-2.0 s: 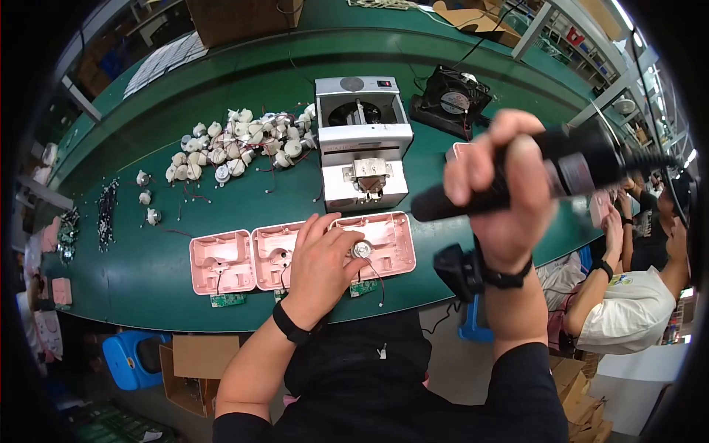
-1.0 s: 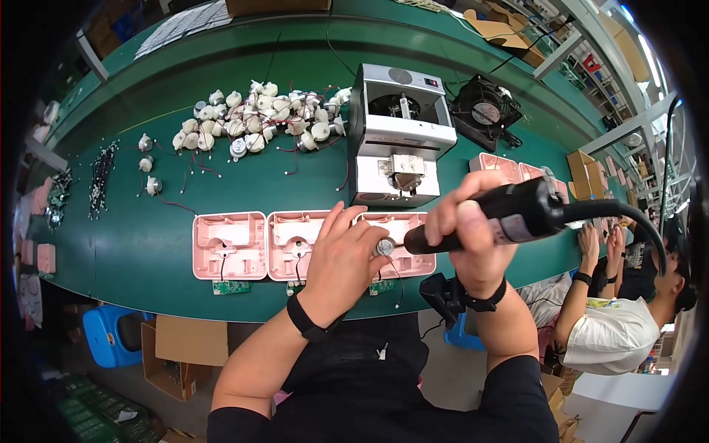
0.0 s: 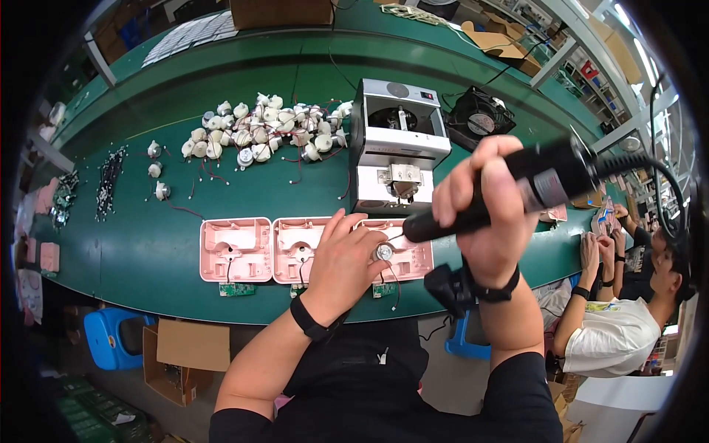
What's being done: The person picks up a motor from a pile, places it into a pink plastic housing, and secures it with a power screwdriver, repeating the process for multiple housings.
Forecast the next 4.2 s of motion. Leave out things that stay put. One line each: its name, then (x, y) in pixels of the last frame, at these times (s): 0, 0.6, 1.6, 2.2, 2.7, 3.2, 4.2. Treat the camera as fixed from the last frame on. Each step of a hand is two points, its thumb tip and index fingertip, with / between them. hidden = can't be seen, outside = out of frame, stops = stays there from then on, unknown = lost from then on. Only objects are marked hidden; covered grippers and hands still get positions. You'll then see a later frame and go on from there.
black power screwdriver: (510, 193) (430, 215) (534, 292) (532, 294) (489, 273) (451, 247) (531, 256)
left hand: (383, 266)/(382, 240) (381, 260)/(379, 228) (375, 281)/(373, 271) (384, 291)/(374, 282) (366, 294)/(357, 280) (359, 293)/(366, 272) (164, 200)/(167, 184)
right hand: (477, 162)/(472, 153) (389, 211)/(399, 197) (561, 321)/(532, 257) (554, 316)/(515, 261) (459, 284)/(459, 236) (413, 248)/(423, 218) (536, 233)/(537, 228)

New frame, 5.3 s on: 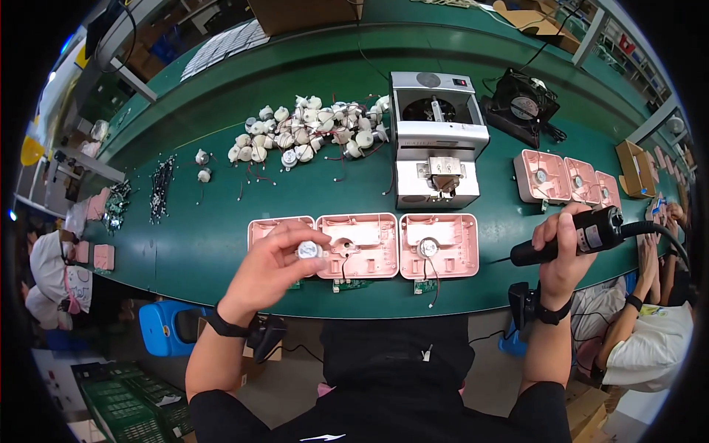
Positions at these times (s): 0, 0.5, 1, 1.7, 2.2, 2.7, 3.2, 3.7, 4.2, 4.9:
black power screwdriver: (571, 238) (572, 237) (567, 234) (570, 237) (574, 230) (573, 233) (577, 232) (585, 181) (506, 132) (429, 244)
small round motor with wires: (309, 251) (348, 251) (353, 250) (351, 249) (349, 248) (353, 250) (357, 244) (344, 245) (326, 269) (326, 269)
left hand: (319, 262)/(324, 237) (345, 271)/(343, 248) (345, 266)/(350, 246) (357, 266)/(362, 257) (322, 246)/(327, 243) (333, 245)/(339, 241) (341, 253)/(344, 243) (330, 261)/(341, 248) (329, 285)/(346, 251) (354, 296)/(370, 265)
right hand: (563, 214)/(565, 210) (564, 212)/(562, 211) (558, 214)/(562, 210) (564, 213)/(563, 210) (568, 205)/(566, 203) (566, 208)/(564, 205) (568, 208)/(567, 205) (576, 141)/(564, 134) (486, 88)/(480, 94) (382, 243)/(399, 215)

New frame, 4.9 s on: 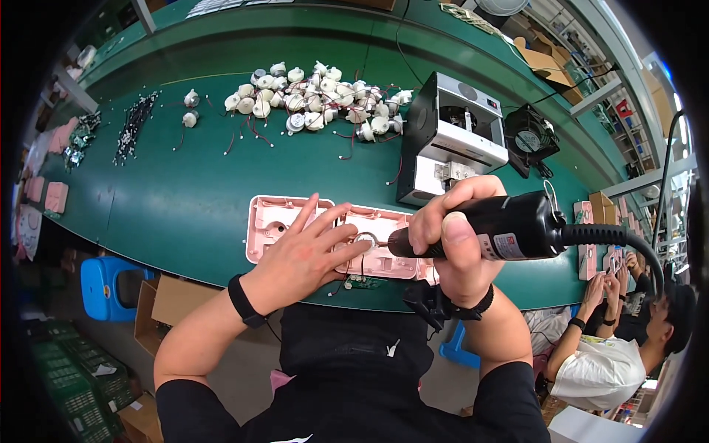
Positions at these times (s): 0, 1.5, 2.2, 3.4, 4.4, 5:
black power screwdriver: (482, 231) (527, 251) (415, 243) (429, 237) (424, 235) (512, 274)
pink plastic housing: (441, 266) (441, 266) (441, 266) hidden hidden (457, 252)
left hand: (339, 275)/(368, 245) (341, 278)/(355, 205) (349, 279)/(356, 209) (349, 279)/(356, 210) (350, 277)/(360, 211) (345, 268)/(365, 199)
right hand: (438, 220)/(451, 197) (521, 230)/(517, 202) (365, 245)/(387, 206) (382, 229)/(402, 197) (384, 233)/(403, 197) (494, 268)/(504, 267)

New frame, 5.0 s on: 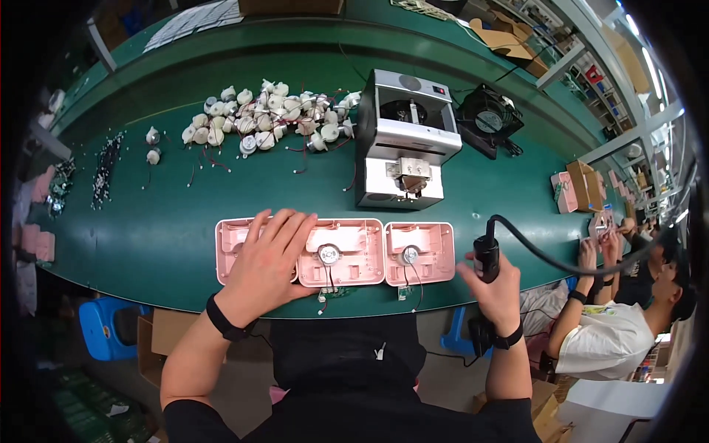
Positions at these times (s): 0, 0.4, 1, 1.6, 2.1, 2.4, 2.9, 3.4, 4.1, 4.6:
black power screwdriver: (485, 264) (490, 251) (546, 291) (538, 294) (532, 302) (529, 303) (528, 304) (558, 187) (459, 203) (332, 215)
pink plastic housing: (420, 253) (442, 239) (452, 244) stops
pink plastic housing: (340, 253) (369, 243) (382, 246) stops
pink plastic housing: (253, 250) (281, 245) (297, 246) (297, 246) (297, 246) (297, 246) (297, 246) (301, 241) (305, 246) (305, 246)
small round motor with wires: (329, 254) (355, 245) (372, 247) stops
small round motor with wires: (153, 156) (153, 156) (146, 156) (173, 200) (229, 237) (271, 256) (284, 251) (287, 243) (286, 251) (286, 251)
left hand: (310, 286)/(313, 217) (343, 281)/(343, 207) (161, 156)/(151, 147) (173, 202)/(180, 193) (235, 246)/(242, 224) (270, 269)/(274, 242) (283, 262)/(287, 238) (285, 251)/(276, 213) (280, 251)/(262, 213) (284, 258)/(265, 217)
right hand: (465, 261)/(476, 257) (470, 251)/(477, 248) (545, 276)/(546, 271) (527, 285)/(531, 270) (516, 303)/(521, 278) (515, 302)/(518, 279) (513, 306)/(518, 279) (548, 157)/(536, 141) (439, 170)/(430, 146) (278, 222)/(294, 192)

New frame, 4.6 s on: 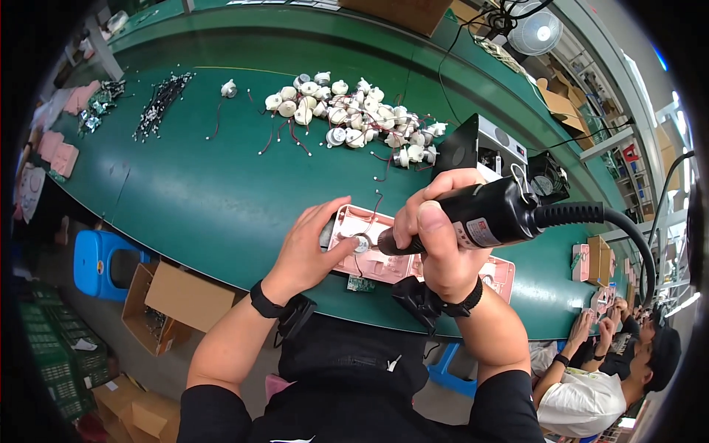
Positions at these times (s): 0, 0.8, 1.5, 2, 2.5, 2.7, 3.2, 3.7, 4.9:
black power screwdriver: (465, 219) (579, 243) (570, 227) (425, 203) (413, 210) (425, 206) (461, 220) (451, 216) (533, 223)
left hand: (352, 244)/(347, 199) (359, 242)/(348, 189) (356, 246)/(343, 191) (358, 250)/(347, 195) (360, 251)/(349, 195) (365, 254)/(353, 197) unknown
right hand: (415, 209)/(432, 188) (588, 223)/(578, 206) (564, 197)/(553, 182) (360, 201)/(386, 172) (354, 204)/(377, 182) (381, 200)/(401, 177) (421, 204)/(435, 185) (395, 208)/(417, 197) (520, 193)/(510, 177)

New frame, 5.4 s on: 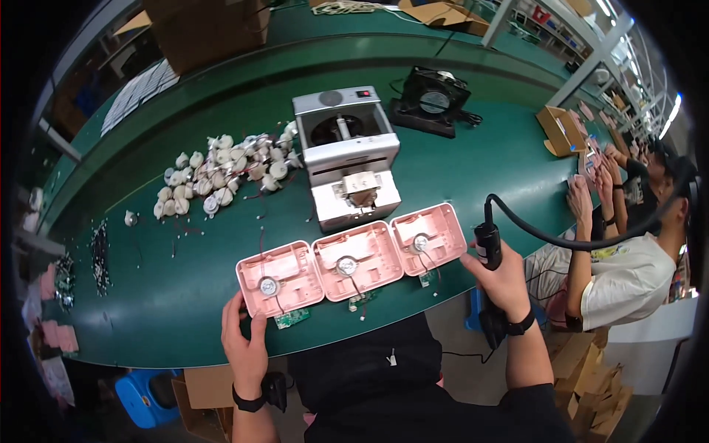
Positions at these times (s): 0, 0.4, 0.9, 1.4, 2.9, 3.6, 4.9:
black power screwdriver: (489, 253) (544, 236) (554, 182) (564, 188) (421, 243) stops
pink plastic housing: (428, 238) (511, 212) (539, 167) (545, 190) (545, 190) (545, 190) hidden
pink plastic housing: (357, 260) (446, 237) (496, 176) (518, 194) (518, 194) (518, 194) hidden
pink plastic housing: (279, 279) (363, 264) (444, 187) (476, 200) stops
small round motor with wires: (346, 266) (446, 240) (495, 178) (514, 195) hidden hidden hidden
small round motor with wires: (268, 286) (350, 273) (435, 190) (475, 203) stops
left hand: (260, 314)/(244, 294) (337, 310)/(316, 281) (432, 239)/(409, 196) (454, 242)/(439, 207) (169, 333)/(151, 325) (166, 342)/(147, 333) (175, 342)/(154, 333)
right hand: (470, 254)/(480, 244) (513, 234)/(517, 230) (529, 175)/(531, 179) (549, 181)/(551, 182) (428, 217)/(433, 193) (451, 254)/(449, 230) (467, 256)/(465, 243)

